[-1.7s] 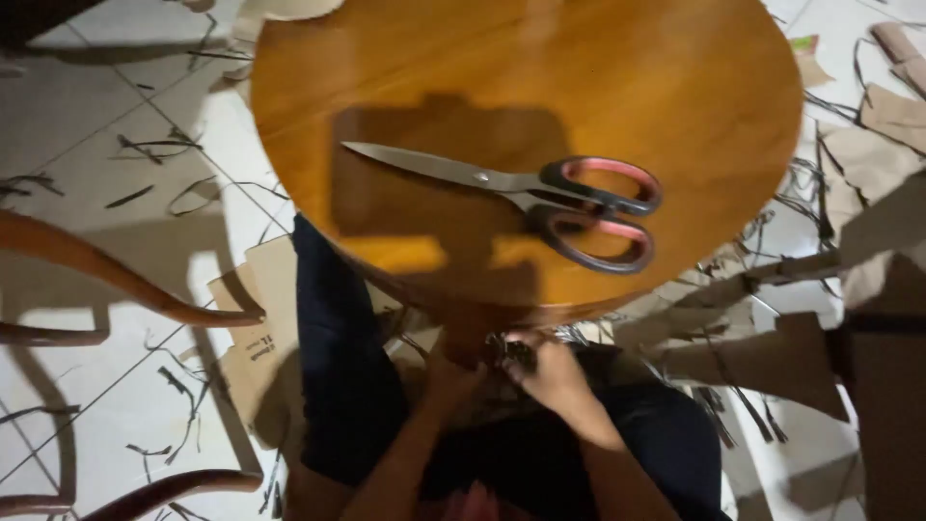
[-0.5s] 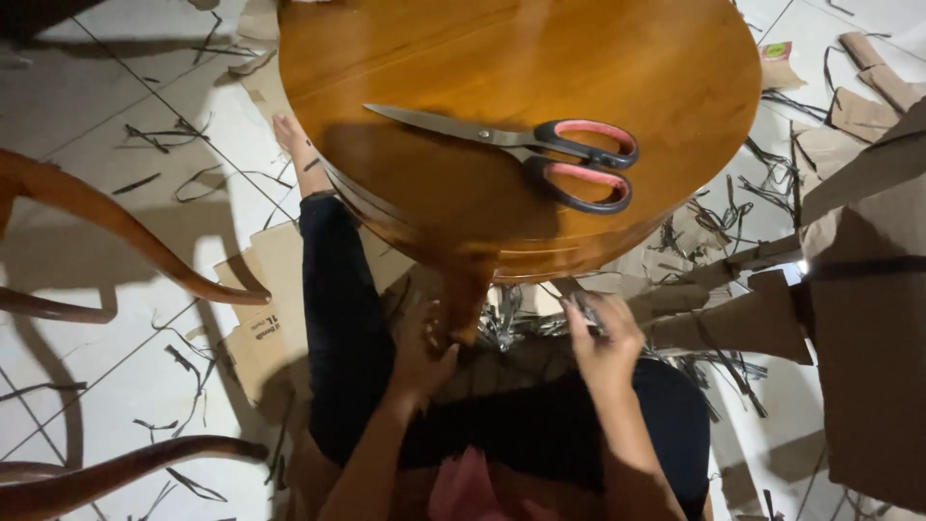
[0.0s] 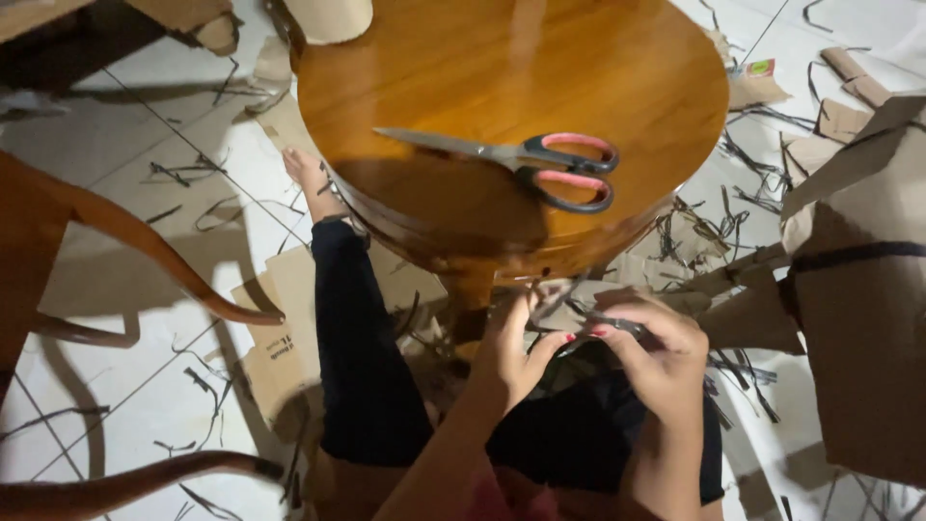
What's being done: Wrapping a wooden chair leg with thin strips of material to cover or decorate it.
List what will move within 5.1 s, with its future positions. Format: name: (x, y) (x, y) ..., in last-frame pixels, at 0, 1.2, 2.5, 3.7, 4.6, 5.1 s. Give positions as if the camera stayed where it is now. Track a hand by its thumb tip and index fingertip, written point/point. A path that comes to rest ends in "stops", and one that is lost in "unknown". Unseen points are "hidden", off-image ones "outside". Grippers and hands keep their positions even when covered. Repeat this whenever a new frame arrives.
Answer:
small brown cardboard piece: (570, 314) (596, 312) (592, 313) (593, 346) (573, 359) (571, 360)
left hand: (573, 334)/(544, 294) (577, 329)/(554, 291) (577, 349)/(573, 288) (568, 351)/(564, 343) (540, 327)/(552, 307) (536, 337)/(549, 312)
right hand: (584, 320)/(594, 313) (625, 305)/(626, 297) (598, 338)/(607, 293) (593, 360)/(594, 346) (594, 322)/(593, 306) (578, 314)/(589, 300)

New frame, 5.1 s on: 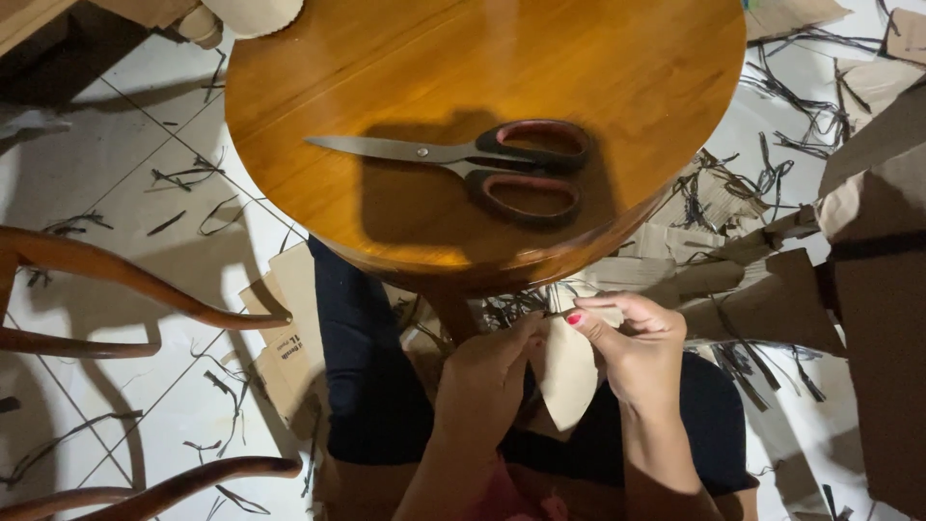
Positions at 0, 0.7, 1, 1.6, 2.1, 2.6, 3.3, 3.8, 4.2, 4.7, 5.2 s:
small brown cardboard piece: (564, 369) (532, 364) (533, 365) (510, 395) (504, 388) (489, 371) (487, 337) (476, 339) (480, 352) (500, 340) (476, 332)
left hand: (525, 345)/(538, 317) (525, 338)/(528, 314) (514, 346)/(524, 315) (482, 366)/(485, 341) (478, 395)/(492, 402) (475, 368)/(478, 364) (467, 360)/(464, 329) (475, 357)/(460, 321) (450, 351)/(446, 312) (501, 384)/(498, 376) (469, 364)/(472, 365)
right hand: (571, 317)/(583, 300) (542, 315)/(530, 334) (542, 307)/(539, 311) (522, 346)/(532, 342) (491, 375)/(498, 376) (494, 363)/(488, 371) (515, 329)/(512, 315) (511, 334)/(510, 320) (516, 356)/(510, 346) (536, 343)/(554, 326) (505, 334)/(531, 325)

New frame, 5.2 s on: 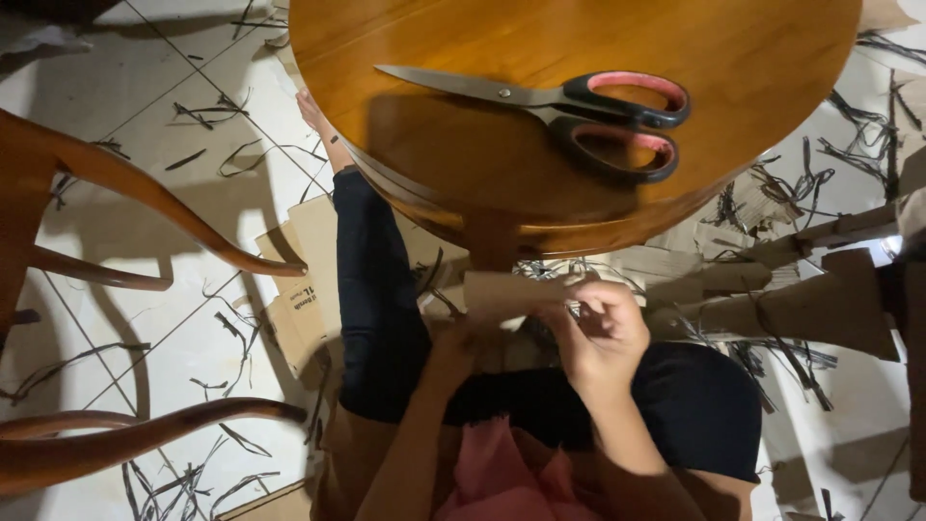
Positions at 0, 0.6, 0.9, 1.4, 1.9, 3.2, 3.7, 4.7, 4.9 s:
small brown cardboard piece: (512, 297) (490, 287) (489, 287) (494, 284) (496, 283) (490, 286) (487, 288) (495, 285) (496, 284)
thin black tying strip: hidden hidden hidden hidden (552, 293) (609, 269) (520, 300) (532, 295) (533, 291)
left hand: (484, 334)/(487, 335) (462, 313)/(458, 302) (463, 316)/(451, 303) (495, 321)/(466, 302) (491, 319)/(463, 301) (488, 320)/(473, 314) (484, 320)/(474, 319) (459, 268)/(473, 247) (468, 262)/(478, 235)
right hand: (542, 302)/(571, 294) (517, 261)/(537, 263) (504, 291)/(511, 277) (550, 288)/(545, 273) (545, 308)/(549, 307) (637, 283)/(639, 275) (499, 307)/(521, 270) (504, 297)/(514, 284) (511, 300)/(518, 298)

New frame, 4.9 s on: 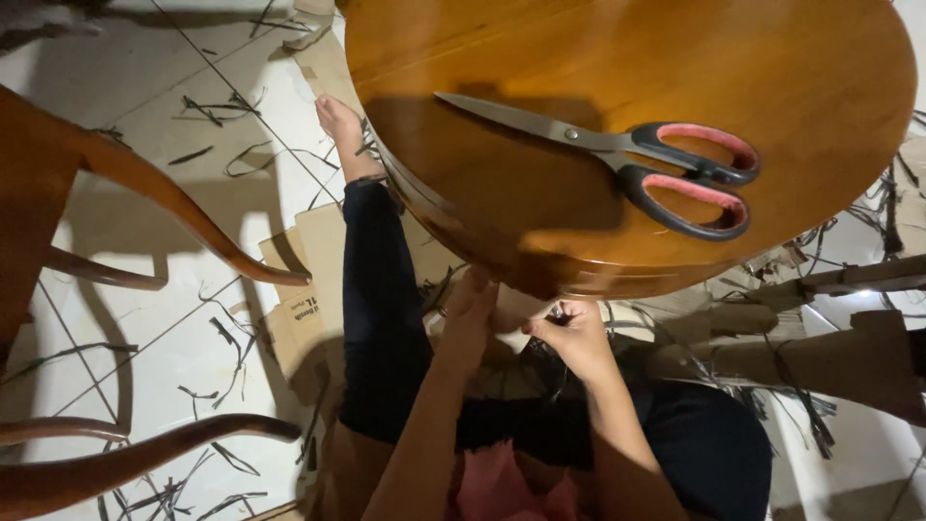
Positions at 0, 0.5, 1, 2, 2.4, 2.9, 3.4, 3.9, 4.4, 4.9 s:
thin black tying strip: (554, 320) (555, 319) (559, 324) (558, 315) (555, 318) (544, 330) (535, 342) (527, 346) (518, 350) (515, 347)
left hand: (492, 286)/(504, 259) (490, 282)/(493, 284) (496, 319)/(492, 297) (531, 319)/(563, 300) (525, 317)/(561, 300) (523, 327)/(535, 322) (523, 331)/(539, 332) (525, 349)/(540, 360) (506, 331)/(530, 325) (497, 329)/(520, 318)
right hand: (528, 326)/(536, 325) (510, 315)/(523, 311) (524, 323)/(531, 290) (572, 311)/(557, 316) (568, 331)/(553, 333) (564, 368)/(539, 356) (546, 380)/(523, 374) (520, 375)/(511, 316) (527, 359)/(509, 362) (534, 358)/(518, 359)

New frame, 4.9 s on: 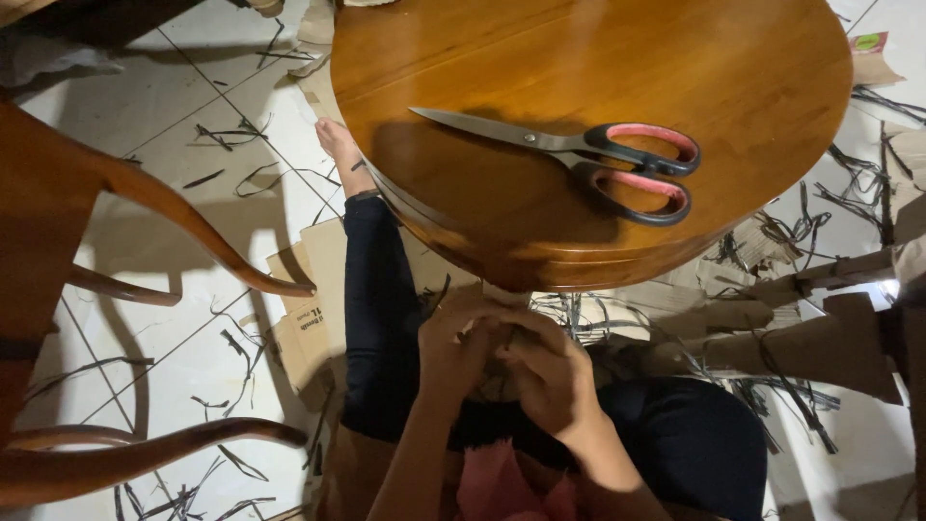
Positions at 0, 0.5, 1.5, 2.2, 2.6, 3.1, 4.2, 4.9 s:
thin black tying strip: (499, 339) (497, 339) hidden (507, 323) (510, 318) (513, 317) (509, 317) (506, 313)
left hand: (484, 323)/(504, 312) (501, 320)/(510, 317) (507, 330)/(514, 321) (503, 329)/(510, 328) (500, 321)/(506, 320) stops
right hand: (516, 347)/(502, 349) (506, 351)/(504, 353) (513, 346)/(501, 343) (531, 329)/(512, 319) (532, 331)/(518, 325) (541, 327)/(520, 330) (530, 331)/(520, 323) (524, 330)/(509, 327)

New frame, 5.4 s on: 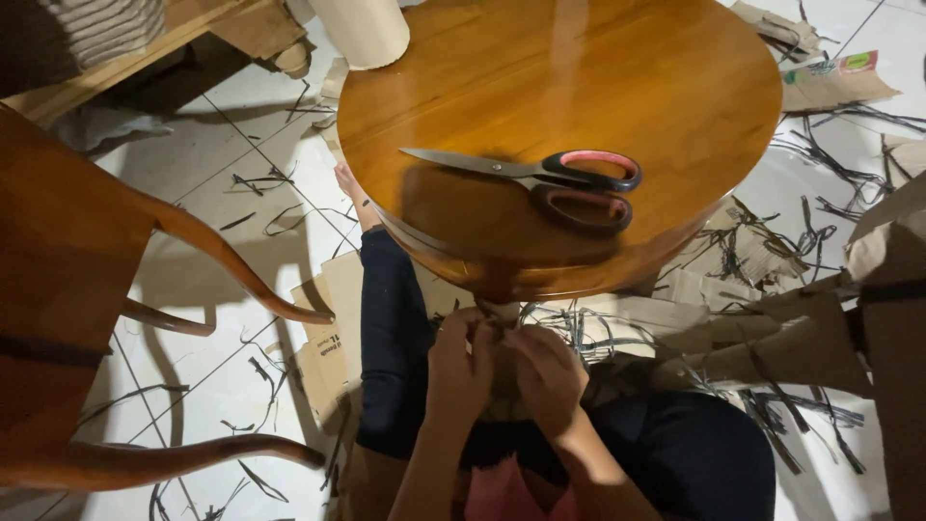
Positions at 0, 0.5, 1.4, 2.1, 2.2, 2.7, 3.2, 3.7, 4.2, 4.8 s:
left hand: (483, 328)/(486, 319) (483, 326)/(489, 316) (486, 347)/(486, 354) (451, 329)/(452, 336) (437, 321)/(453, 339) (467, 322)/(486, 321) (470, 323)/(473, 318) (505, 319)/(498, 324) (496, 326)/(492, 320) (498, 330)/(496, 323)
right hand: (528, 342)/(510, 338) (514, 347)/(496, 338) (508, 345)/(497, 344) (545, 321)/(522, 326) (535, 313)/(517, 324) (540, 315)/(524, 319) (531, 315)/(520, 321) (514, 336)/(516, 342) (505, 336)/(511, 347) (501, 338)/(507, 347)

